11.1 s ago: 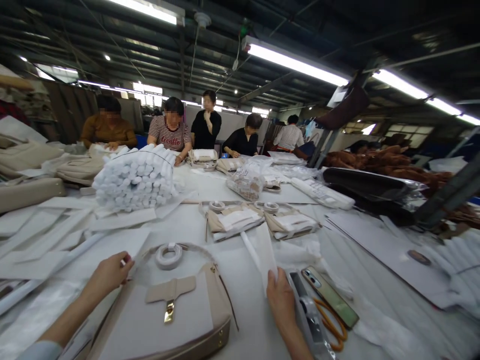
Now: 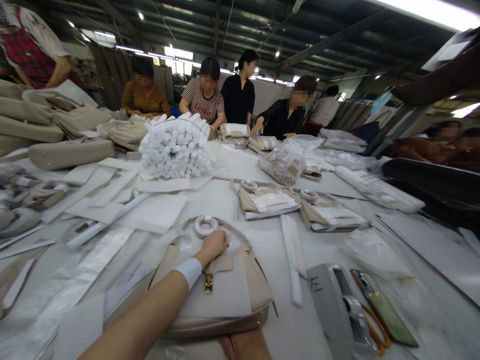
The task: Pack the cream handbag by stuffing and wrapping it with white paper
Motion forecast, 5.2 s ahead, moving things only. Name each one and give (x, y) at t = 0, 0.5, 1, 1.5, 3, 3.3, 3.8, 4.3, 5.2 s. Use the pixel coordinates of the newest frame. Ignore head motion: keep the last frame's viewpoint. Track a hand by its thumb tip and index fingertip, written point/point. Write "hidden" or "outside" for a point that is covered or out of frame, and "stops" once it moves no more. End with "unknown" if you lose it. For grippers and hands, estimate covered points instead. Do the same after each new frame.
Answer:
cream handbag: (211, 288) (211, 288) (211, 288) (211, 288) (210, 294) (208, 293) (210, 286) (211, 289) (212, 300)
left hand: (228, 243)/(223, 240) (228, 237)/(223, 235) (232, 230)/(227, 225) (143, 323)/(137, 280) (166, 326)/(172, 308) outside/(143, 344) outside outside/(187, 357) (193, 352)/(195, 314)

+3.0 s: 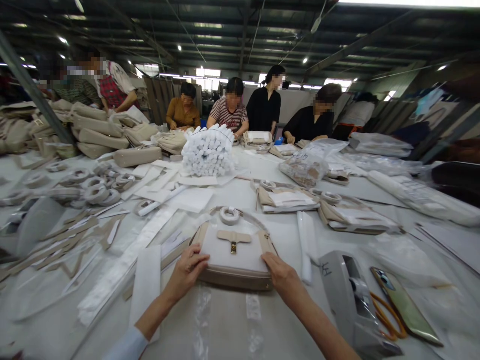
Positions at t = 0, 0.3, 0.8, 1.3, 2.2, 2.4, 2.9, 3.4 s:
left hand: (205, 263)/(208, 255) (190, 284)/(190, 273) (205, 314)/(212, 295) (203, 310)/(215, 297) (221, 284)/(224, 257) (223, 275)/(231, 252) (214, 262)/(228, 254) (218, 283)/(229, 258)
right hand: (275, 267)/(261, 259) (272, 264)/(269, 250) (274, 260)/(275, 253) (276, 261)/(277, 252) (265, 277)/(270, 254) (257, 279)/(254, 268) (255, 267)/(249, 268) (261, 281)/(247, 267)

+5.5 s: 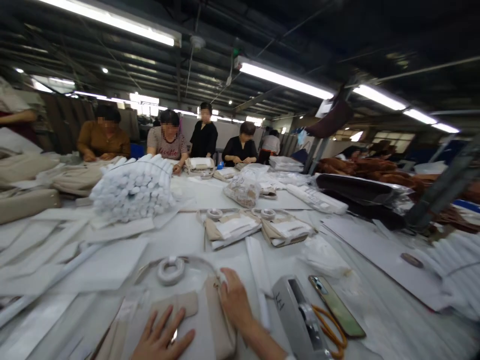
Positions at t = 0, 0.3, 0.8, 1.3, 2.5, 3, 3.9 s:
cream handbag: (176, 325) (171, 336) (171, 339) (171, 336) (171, 338) (166, 344) (167, 342)
white paper roll: (259, 286) (254, 264) (256, 271) outside outside hidden hidden
left hand: (180, 358)/(194, 334) outside/(192, 332) outside/(190, 331) (174, 357)/(187, 330) outside/(189, 339) outside/(189, 342) outside/(193, 353)
right hand: (232, 288)/(225, 274) (255, 272)/(251, 270) (255, 275)/(256, 267) outside outside (224, 359)/(213, 354) (224, 355)/(220, 357)

